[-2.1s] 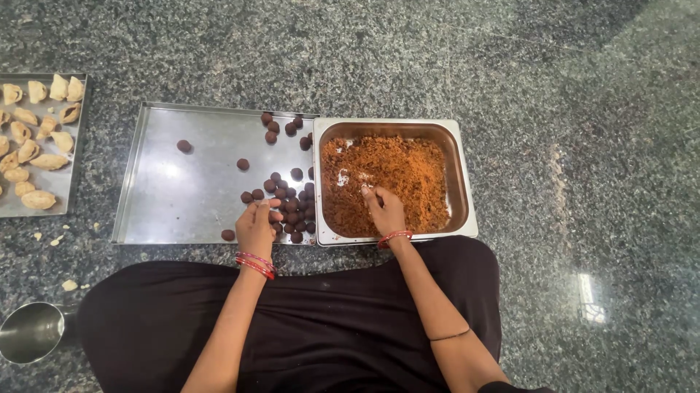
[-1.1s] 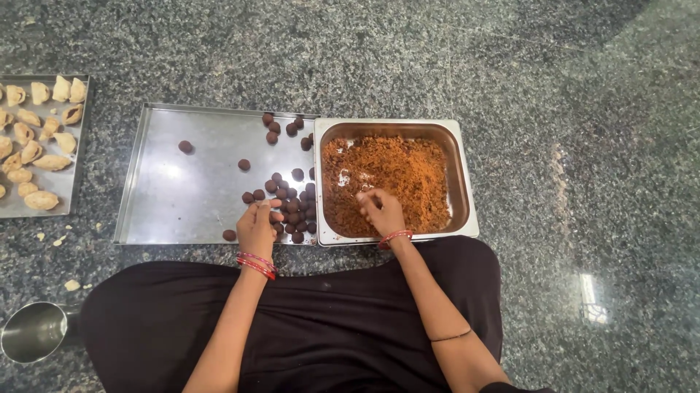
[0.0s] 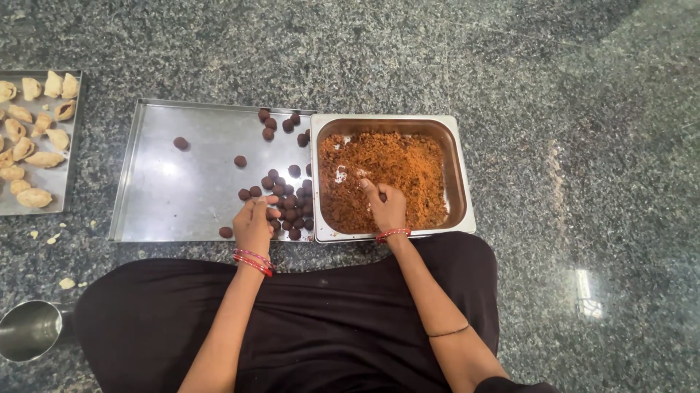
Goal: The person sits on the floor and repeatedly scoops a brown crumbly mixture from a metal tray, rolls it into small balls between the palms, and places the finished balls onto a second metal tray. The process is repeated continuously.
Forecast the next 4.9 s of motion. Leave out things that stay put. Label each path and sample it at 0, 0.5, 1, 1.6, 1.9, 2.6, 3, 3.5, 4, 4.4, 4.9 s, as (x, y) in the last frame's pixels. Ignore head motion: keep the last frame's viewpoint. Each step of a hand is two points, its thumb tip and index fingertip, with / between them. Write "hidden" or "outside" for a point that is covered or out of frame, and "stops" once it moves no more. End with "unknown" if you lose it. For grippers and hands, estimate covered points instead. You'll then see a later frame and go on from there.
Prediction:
dark brown mixture ball: (383, 195) (353, 199) (320, 172) (276, 137) stops
right hand: (364, 183)/(378, 204) (335, 204)/(340, 195) (336, 194)/(335, 185) (346, 222)/(344, 213) (359, 201)/(365, 197) (374, 226)/(377, 198) (376, 217)/(376, 214) (382, 191)/(378, 193) (382, 176)/(388, 203) (367, 187)/(373, 189) (383, 176)/(388, 201)

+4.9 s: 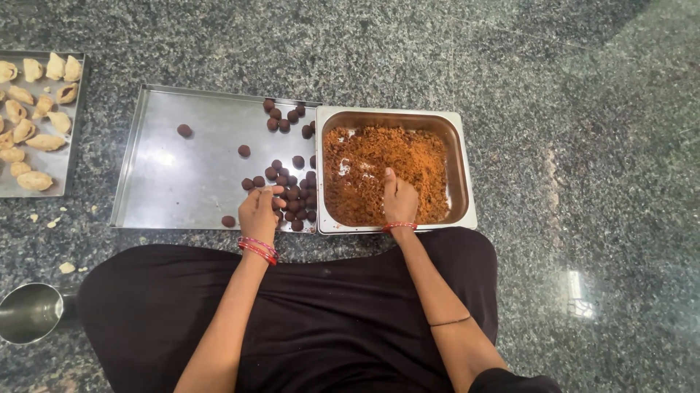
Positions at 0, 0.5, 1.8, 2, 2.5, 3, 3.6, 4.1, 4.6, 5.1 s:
lump of brown crumbly mixture: (389, 187) (388, 188) (385, 191) (384, 191) (380, 192) (375, 193) (379, 189) (381, 189) (382, 188) (377, 190)
right hand: (389, 170)/(392, 194) (375, 178)/(379, 188) (373, 178)/(375, 196) (368, 180)/(379, 202) (367, 180)/(379, 198) (358, 189)/(369, 194) (364, 181)/(369, 185) (375, 175)/(381, 190) (371, 177)/(377, 186) (362, 182)/(371, 190)

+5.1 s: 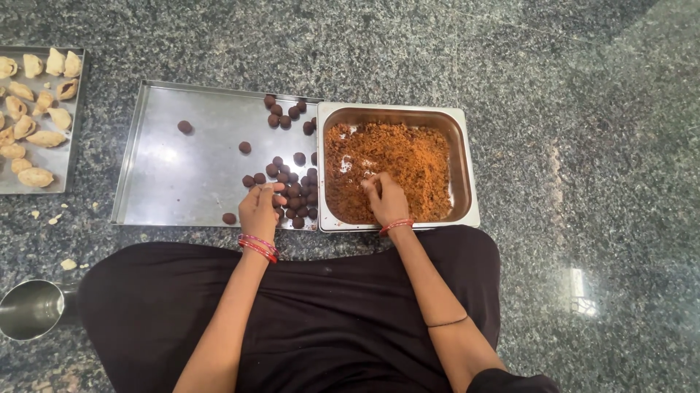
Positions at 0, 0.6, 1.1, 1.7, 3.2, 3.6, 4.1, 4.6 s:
right hand: (363, 178)/(372, 187) (370, 176)/(375, 186) (365, 178)/(376, 188) (366, 177)/(377, 193) (362, 180)/(375, 194) (362, 183)/(377, 202) (368, 176)/(375, 191) (366, 177)/(375, 187)

